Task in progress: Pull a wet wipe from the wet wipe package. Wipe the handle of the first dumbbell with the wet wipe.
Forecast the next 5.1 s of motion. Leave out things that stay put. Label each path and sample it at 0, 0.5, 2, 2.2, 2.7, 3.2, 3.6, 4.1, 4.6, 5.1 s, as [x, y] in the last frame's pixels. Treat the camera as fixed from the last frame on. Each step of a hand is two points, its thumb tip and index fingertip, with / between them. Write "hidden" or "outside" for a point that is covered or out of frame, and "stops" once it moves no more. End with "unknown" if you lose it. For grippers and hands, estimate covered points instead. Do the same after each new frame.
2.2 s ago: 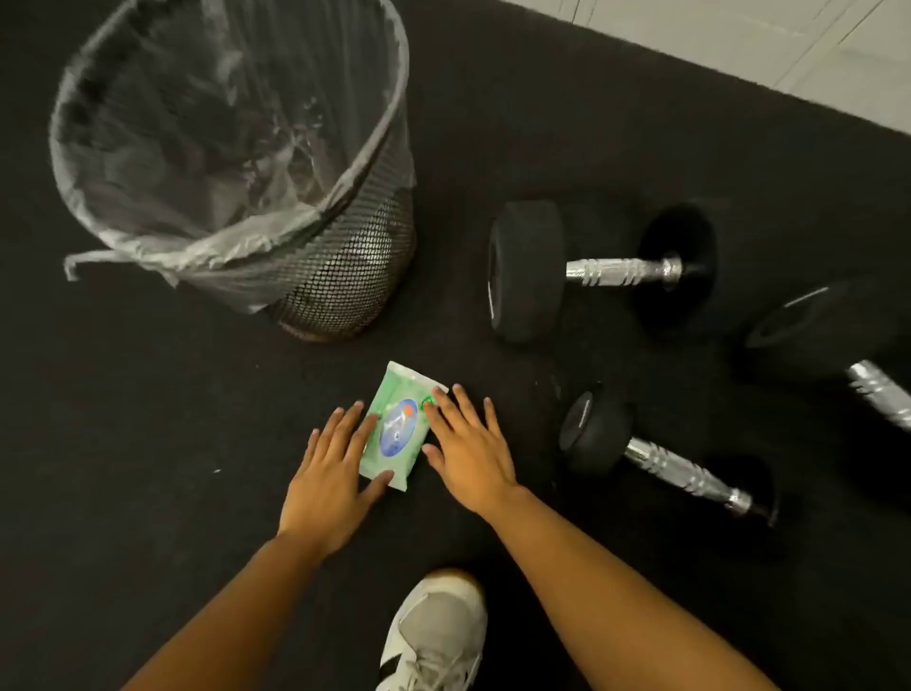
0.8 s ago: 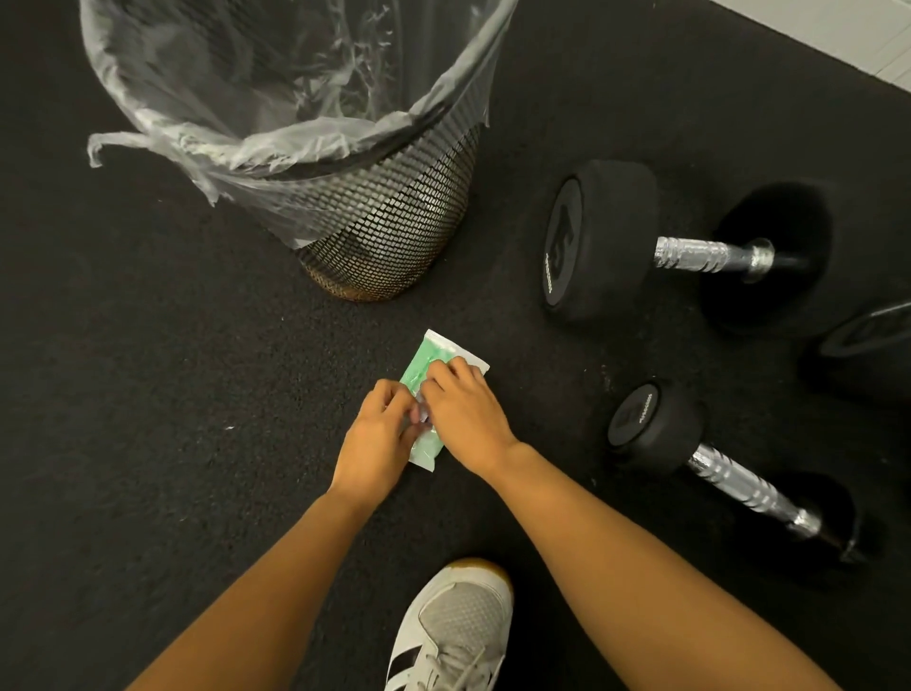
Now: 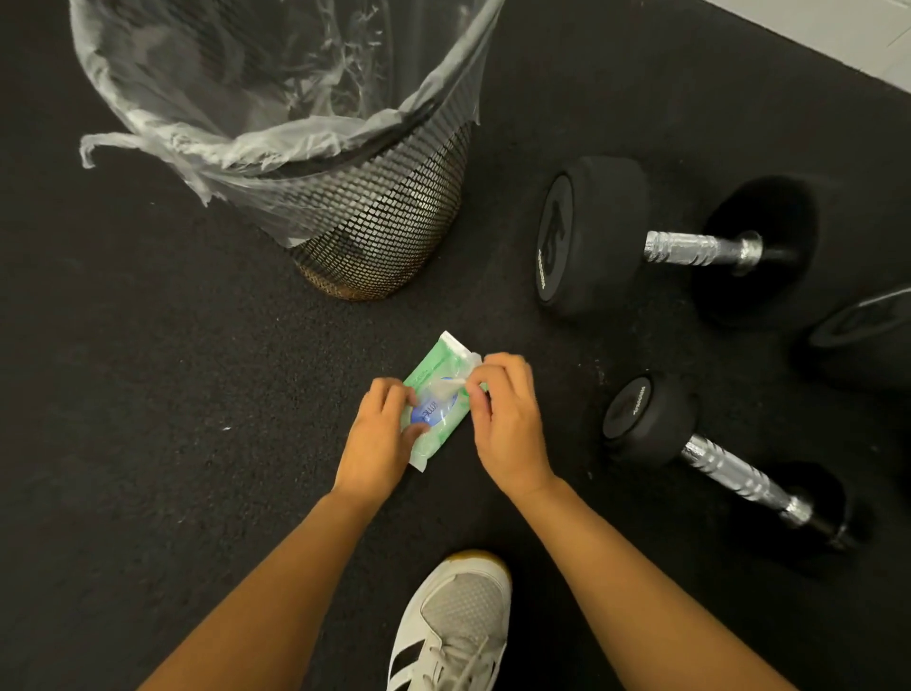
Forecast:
green wet wipe package: [434, 400] [428, 402] [590, 311] stops
white wet wipe: [455, 379] [514, 369] [635, 239] [632, 243] [624, 240] [633, 227] [625, 234] [630, 230] [627, 238] [635, 235]
left hand: [423, 424]/[414, 398] [465, 366]/[478, 348] [647, 243]/[641, 178] [648, 244]/[641, 181] [651, 240]/[646, 179] [653, 247]/[649, 181] [659, 248]/[652, 177] [657, 251]/[654, 181] [657, 247]/[654, 174] [664, 253]/[658, 174]
right hand: [476, 381]/[469, 379] [537, 361]/[534, 363] [628, 255]/[635, 224] [644, 245]/[636, 227] [635, 255]/[629, 227] [647, 222]/[627, 239] [636, 235]/[623, 233] [641, 216]/[634, 235] [641, 238]/[622, 236] [656, 233]/[636, 227]

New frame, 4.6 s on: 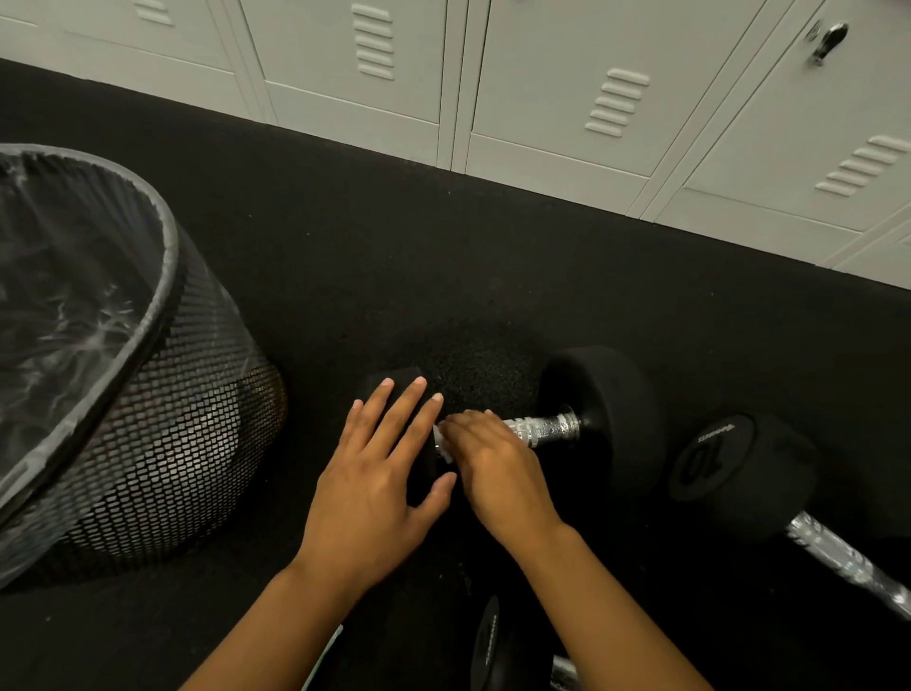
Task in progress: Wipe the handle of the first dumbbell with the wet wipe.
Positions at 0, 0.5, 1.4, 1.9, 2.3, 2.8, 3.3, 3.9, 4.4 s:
white wet wipe: [444, 440] [453, 435] [453, 437] [446, 434] [455, 430] [447, 433] [449, 448] [465, 440] [466, 432]
right hand: [454, 443]/[443, 434] [468, 435]/[456, 421] [471, 446]/[460, 420] [458, 449]/[447, 431] [470, 429]/[459, 435] [454, 442]/[441, 428] [468, 463]/[454, 428] [481, 452]/[464, 426] [473, 426]/[470, 438]

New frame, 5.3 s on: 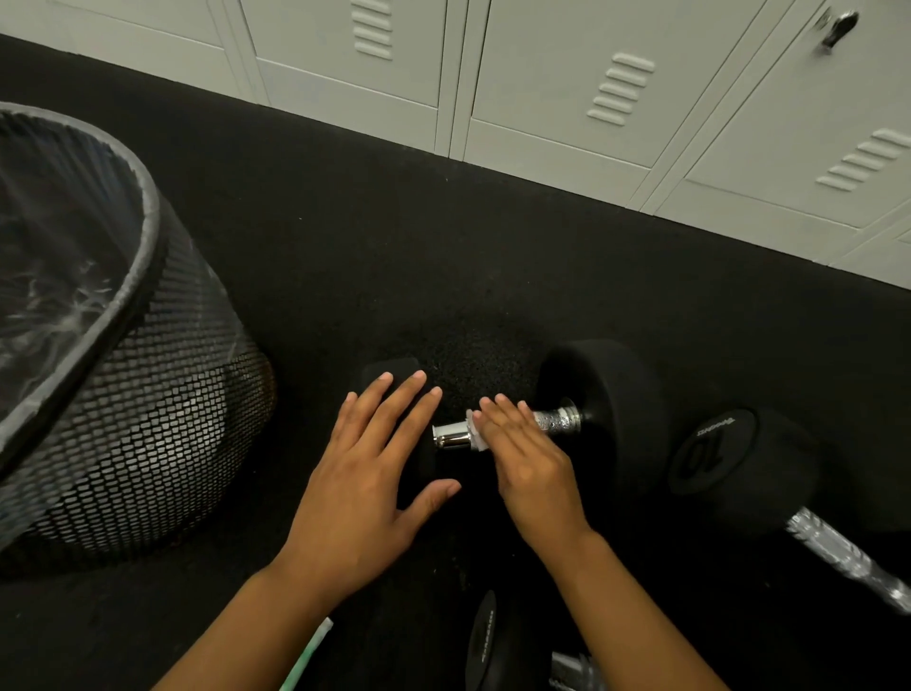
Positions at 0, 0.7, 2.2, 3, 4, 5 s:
white wet wipe: [477, 430] [501, 431] [524, 418] stops
left hand: [457, 479]/[437, 384] [488, 456]/[473, 387] [512, 413]/[524, 366] [510, 429]/[525, 375] [509, 414]/[507, 377] [510, 424]/[521, 371]
right hand: [497, 437]/[478, 406] [505, 438]/[494, 415] [586, 413]/[606, 360] stops

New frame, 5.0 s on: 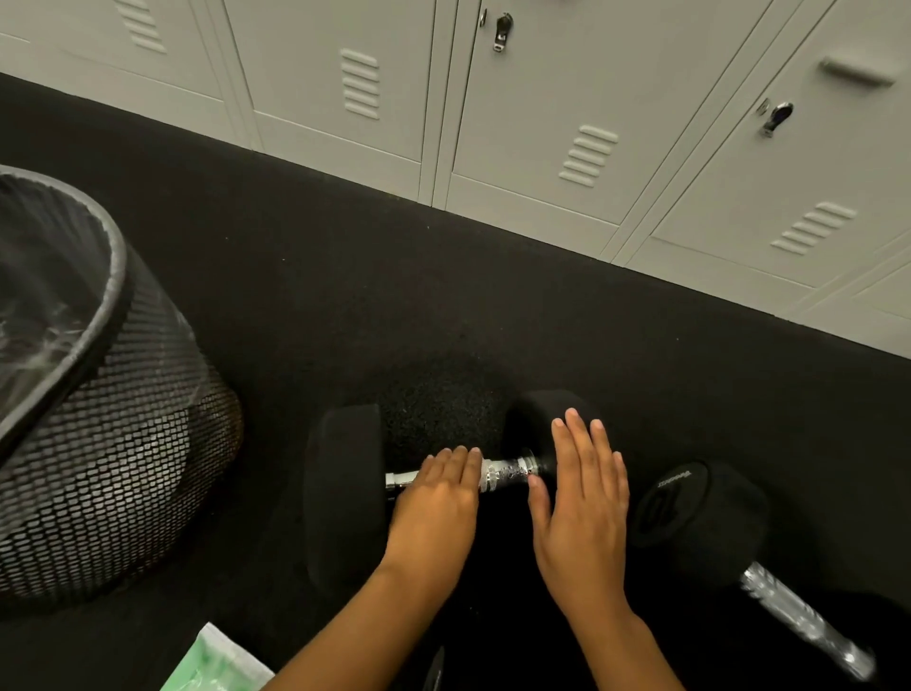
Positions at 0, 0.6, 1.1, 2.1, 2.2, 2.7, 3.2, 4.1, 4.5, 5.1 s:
white wet wipe: [480, 472] [491, 470] [490, 465] hidden hidden [528, 467] [530, 469] [525, 461] [506, 469] [530, 469]
left hand: [468, 473]/[481, 419] [472, 471]/[484, 437] [483, 475]/[494, 451] [507, 449]/[510, 444] [511, 450]/[511, 450] [513, 490]/[527, 476] [506, 485]/[521, 464] [516, 477]/[513, 464] [490, 488]/[500, 464] [513, 503]/[529, 479]
right hand: [540, 469]/[561, 417] [554, 459]/[565, 408] stops

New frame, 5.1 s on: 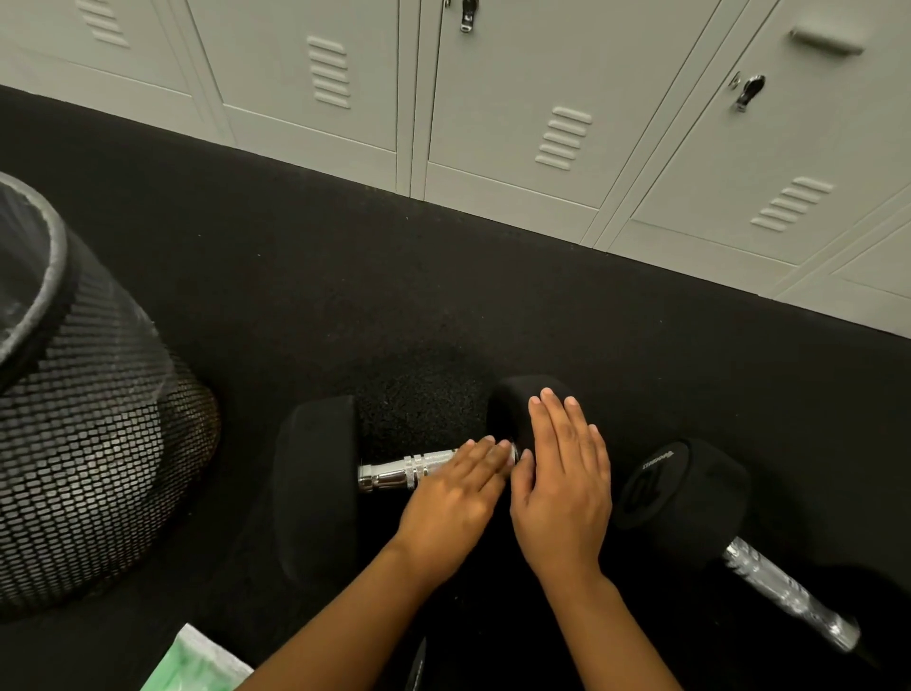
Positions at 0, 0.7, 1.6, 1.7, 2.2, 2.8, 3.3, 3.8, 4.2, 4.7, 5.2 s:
white wet wipe: [510, 454] [510, 450] [501, 448] [501, 446] [507, 450] [499, 454] [486, 455] [481, 467] [474, 464] [449, 447] [465, 452]
left hand: [493, 489]/[510, 465] [495, 473]/[507, 460] [494, 443]/[494, 438] [494, 477]/[500, 462] [501, 443]/[501, 445] [485, 474]/[493, 470] [474, 445]/[477, 437] [459, 484]/[489, 446] [470, 480]/[471, 449] [406, 518]/[400, 437] [382, 530]/[355, 424]
right hand: [533, 445]/[541, 396] [534, 448]/[541, 396] [535, 447]/[543, 395] [533, 445]/[540, 395] [534, 448]/[542, 396] [533, 445]/[540, 395] [533, 447]/[541, 395] [533, 447]/[540, 396] [490, 479]/[483, 445] [465, 484]/[457, 434] [463, 506]/[465, 454]

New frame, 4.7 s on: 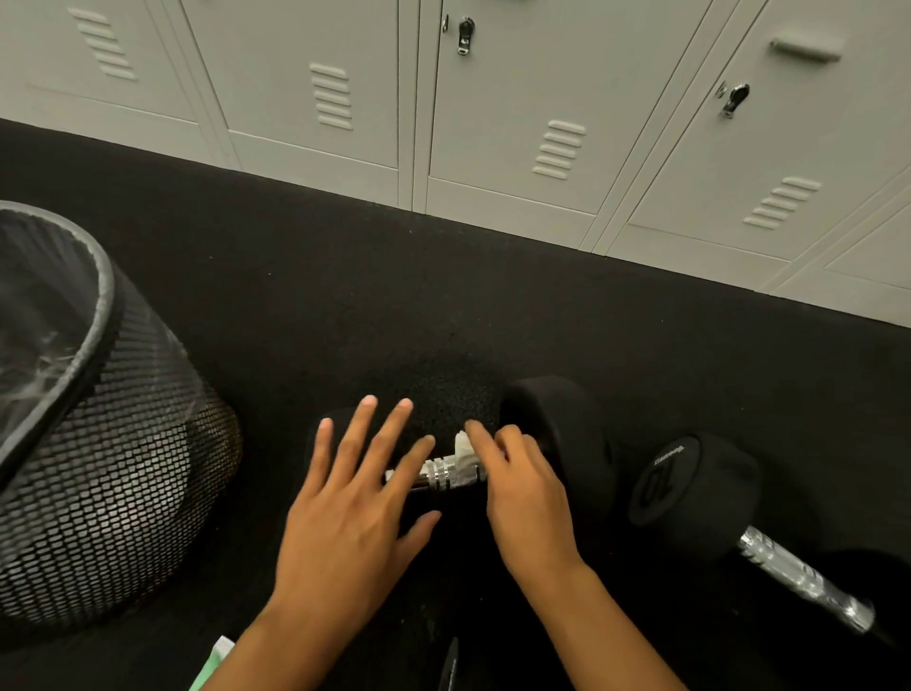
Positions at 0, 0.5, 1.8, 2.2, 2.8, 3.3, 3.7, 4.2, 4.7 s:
white wet wipe: [468, 452] [483, 456] [444, 467] [403, 479] [404, 479] [471, 455] [494, 457] [475, 458] [401, 476]
left hand: [434, 522]/[423, 443] [412, 534]/[380, 434] [410, 538]/[386, 433] [415, 544]/[387, 435] [422, 544]/[388, 436] [412, 543]/[387, 434] [413, 546]/[388, 434] stops
right hand: [486, 487]/[476, 439] [483, 509]/[483, 458] [440, 498]/[430, 456] [419, 501]/[407, 464] [420, 499]/[409, 467] [493, 477]/[478, 448] [507, 527]/[501, 467] [487, 499]/[481, 451] [404, 504]/[401, 465]

